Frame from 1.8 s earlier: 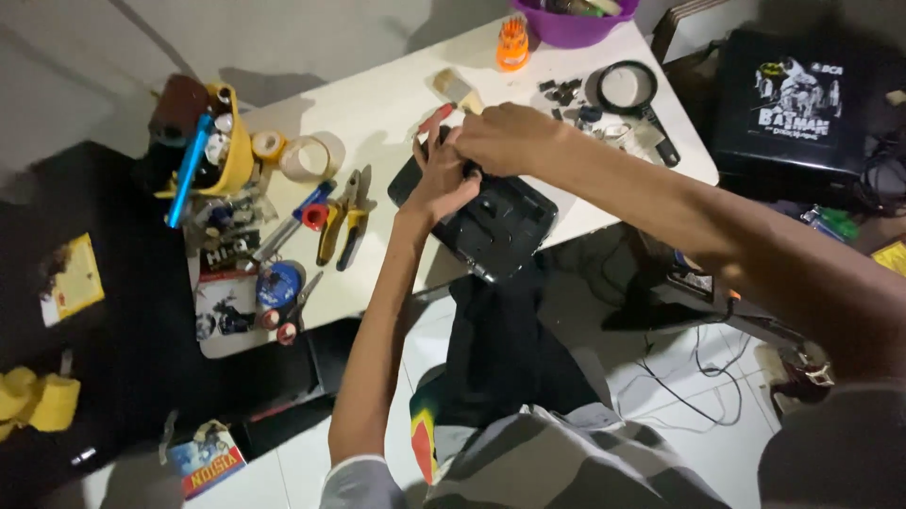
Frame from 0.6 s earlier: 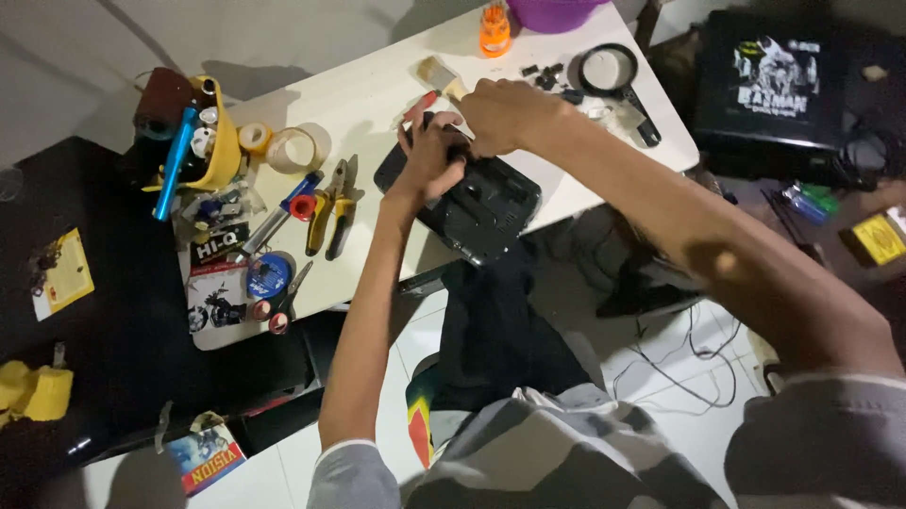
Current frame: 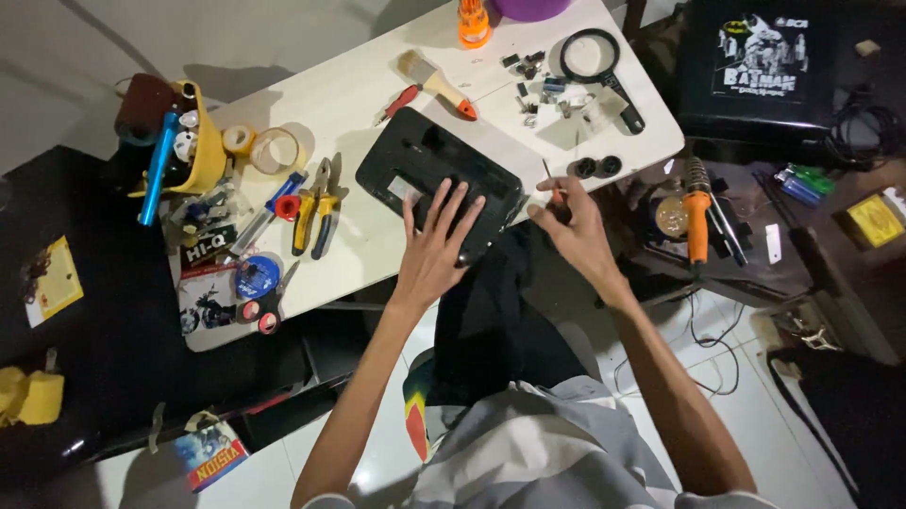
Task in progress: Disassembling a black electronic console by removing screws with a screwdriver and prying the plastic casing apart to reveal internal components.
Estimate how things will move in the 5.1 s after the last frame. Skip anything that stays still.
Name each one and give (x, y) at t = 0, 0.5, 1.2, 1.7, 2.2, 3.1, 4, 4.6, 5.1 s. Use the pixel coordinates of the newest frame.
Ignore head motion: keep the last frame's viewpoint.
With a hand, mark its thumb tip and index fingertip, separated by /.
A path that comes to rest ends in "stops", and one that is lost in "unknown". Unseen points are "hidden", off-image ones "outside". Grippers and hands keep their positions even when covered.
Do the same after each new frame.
black electronic console: (437, 181) (451, 174) (453, 152) stops
small screwdriver with red and black handle: (556, 195) (530, 240) (789, 204) (747, 191) (687, 186) (540, 176) (534, 173) (530, 177) (543, 168)
left hand: (477, 255)/(485, 198) (493, 231)/(497, 174) (577, 217)/(560, 161) unknown
right hand: (534, 210)/(541, 189) (514, 241)/(519, 231) (790, 217)/(777, 219) (741, 200)/(747, 203) (780, 179)/(792, 163) (524, 176)/(530, 170) (521, 181)/(525, 176) (518, 183)/(519, 176) (554, 176)/(543, 165)

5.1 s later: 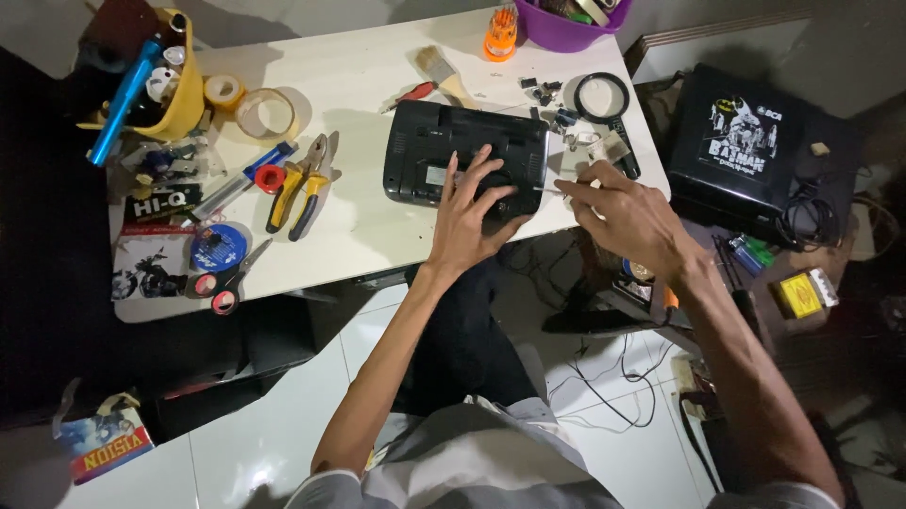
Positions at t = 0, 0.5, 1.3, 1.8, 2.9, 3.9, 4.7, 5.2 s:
left hand: (531, 215)/(518, 189) (538, 202)/(533, 198) (531, 203)/(537, 198) (533, 202)/(537, 201) (535, 201)/(539, 198) (535, 202)/(534, 195) (542, 200)/(540, 197) (539, 205)/(539, 203)
right hand: (574, 204)/(563, 191) (577, 197)/(583, 201) (576, 198)/(578, 204) (568, 195)/(565, 199) (555, 191)/(547, 167) (540, 193)/(548, 183) (539, 185)/(558, 187) (554, 186)/(560, 178)

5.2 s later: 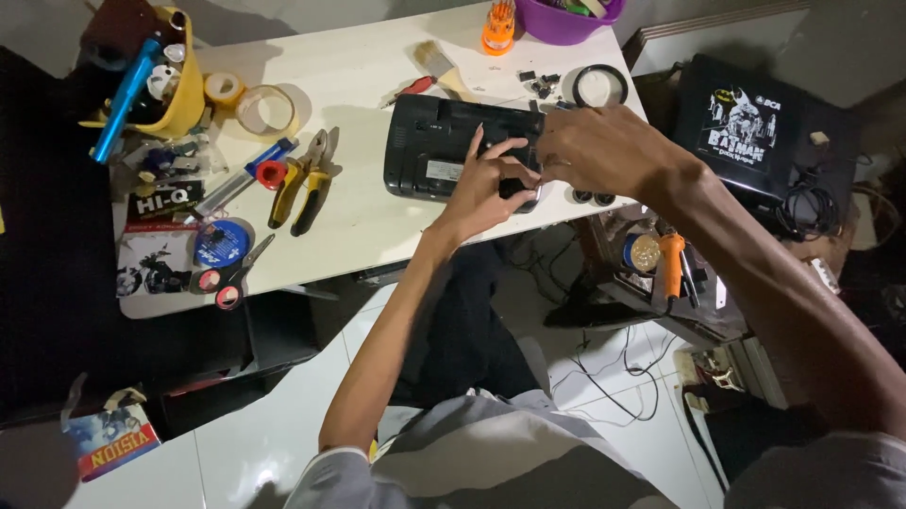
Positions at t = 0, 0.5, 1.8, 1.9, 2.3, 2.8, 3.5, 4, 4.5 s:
left hand: (536, 196)/(536, 193) (537, 192)/(538, 192) (538, 196)/(533, 194) (538, 198)/(532, 194) (535, 216)/(532, 192) (541, 200)/(530, 193) (441, 167)/(438, 170) (384, 171)/(385, 163) (378, 167)/(381, 164)
right hand: (550, 176)/(557, 168) (554, 180)/(554, 170) (542, 183)/(571, 183) (542, 182)/(565, 181) (548, 186)/(569, 185) (541, 185)/(575, 187) (435, 155)/(477, 148) (373, 149)/(411, 138) (365, 150)/(407, 137)

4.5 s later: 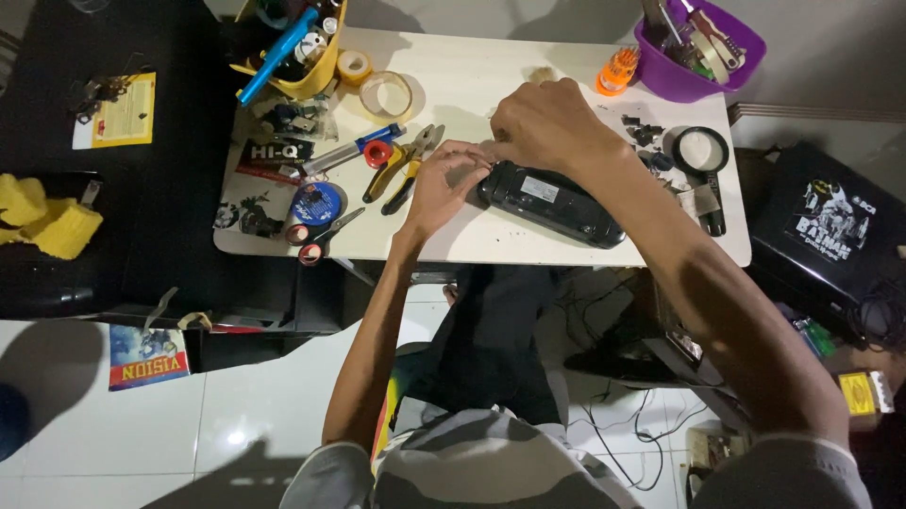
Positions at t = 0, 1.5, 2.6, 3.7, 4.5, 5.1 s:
right hand: (482, 152)/(524, 150) (491, 162)/(511, 156) (492, 163)/(515, 158) (480, 146)/(503, 156) (481, 158)/(495, 153) (492, 157)/(501, 159)

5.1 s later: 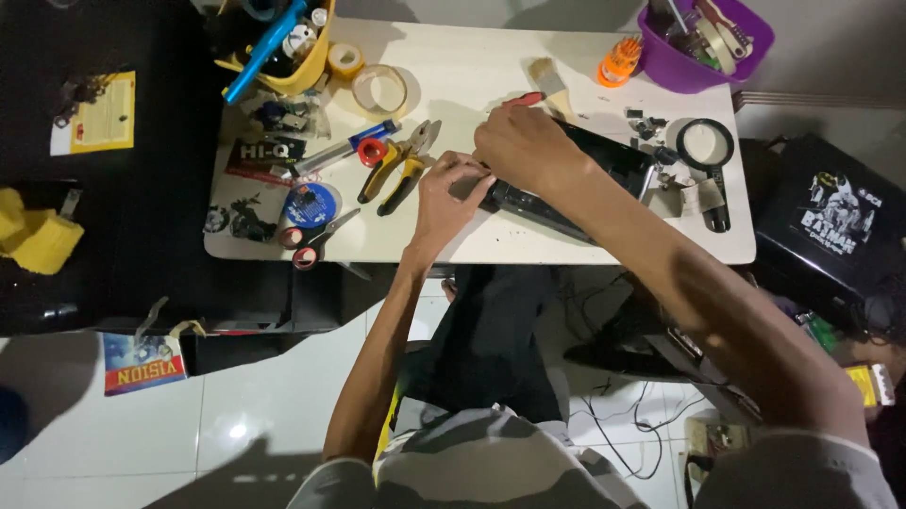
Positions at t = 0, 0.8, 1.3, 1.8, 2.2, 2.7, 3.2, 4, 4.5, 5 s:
black electronic console: (566, 180) (567, 183) (568, 182) (572, 185) (573, 180) (590, 187) (588, 186) stops
small screwdriver with red and black handle: hidden (486, 165) (488, 164) hidden hidden hidden hidden hidden hidden (805, 343)
black bar-shaped part with silver rod: hidden hidden hidden hidden hidden (757, 336) (787, 339) (754, 340) stops
left hand: (495, 175)/(490, 177) (514, 207)/(493, 171) (507, 207)/(494, 156) (513, 209)/(499, 174) (509, 212)/(496, 163) (522, 217)/(518, 167) (521, 217)/(514, 168) stops
right hand: (496, 156)/(506, 158) (500, 168)/(512, 162) (526, 157)/(529, 160) (491, 162)/(510, 154) (726, 212)/(719, 204) (766, 371)/(780, 375) (773, 371)/(802, 375) (742, 361)/(772, 363) (812, 393)/(823, 398) (802, 350)/(806, 350)

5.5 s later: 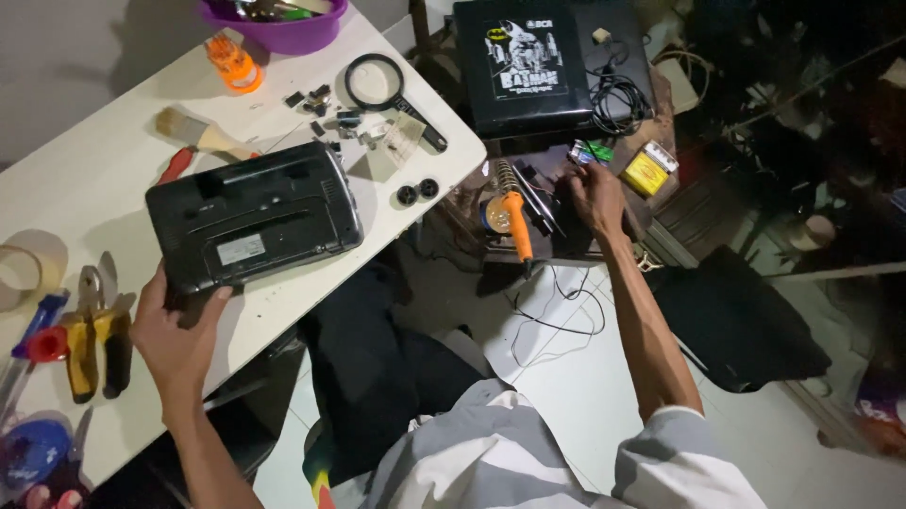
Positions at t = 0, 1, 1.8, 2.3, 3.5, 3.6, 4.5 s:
black electronic console: (255, 218) (239, 226) (239, 221) (235, 221) (229, 229) stops
small screwdriver with red and black handle: (579, 168) (357, 214) (338, 228) (327, 226) (345, 215) (342, 217) hidden
left hand: (225, 289)/(173, 252) (359, 282)/(357, 279) (343, 247)/(293, 201) (342, 245)/(291, 203) (340, 252)/(306, 220) (341, 249)/(312, 227) (354, 242)/(321, 223)
right hand: (576, 177)/(577, 179) (339, 225)/(344, 216) (341, 223)/(331, 220) (332, 224)/(331, 224) (360, 217)/(358, 212) (355, 219)/(363, 214) (336, 213)/(324, 201)

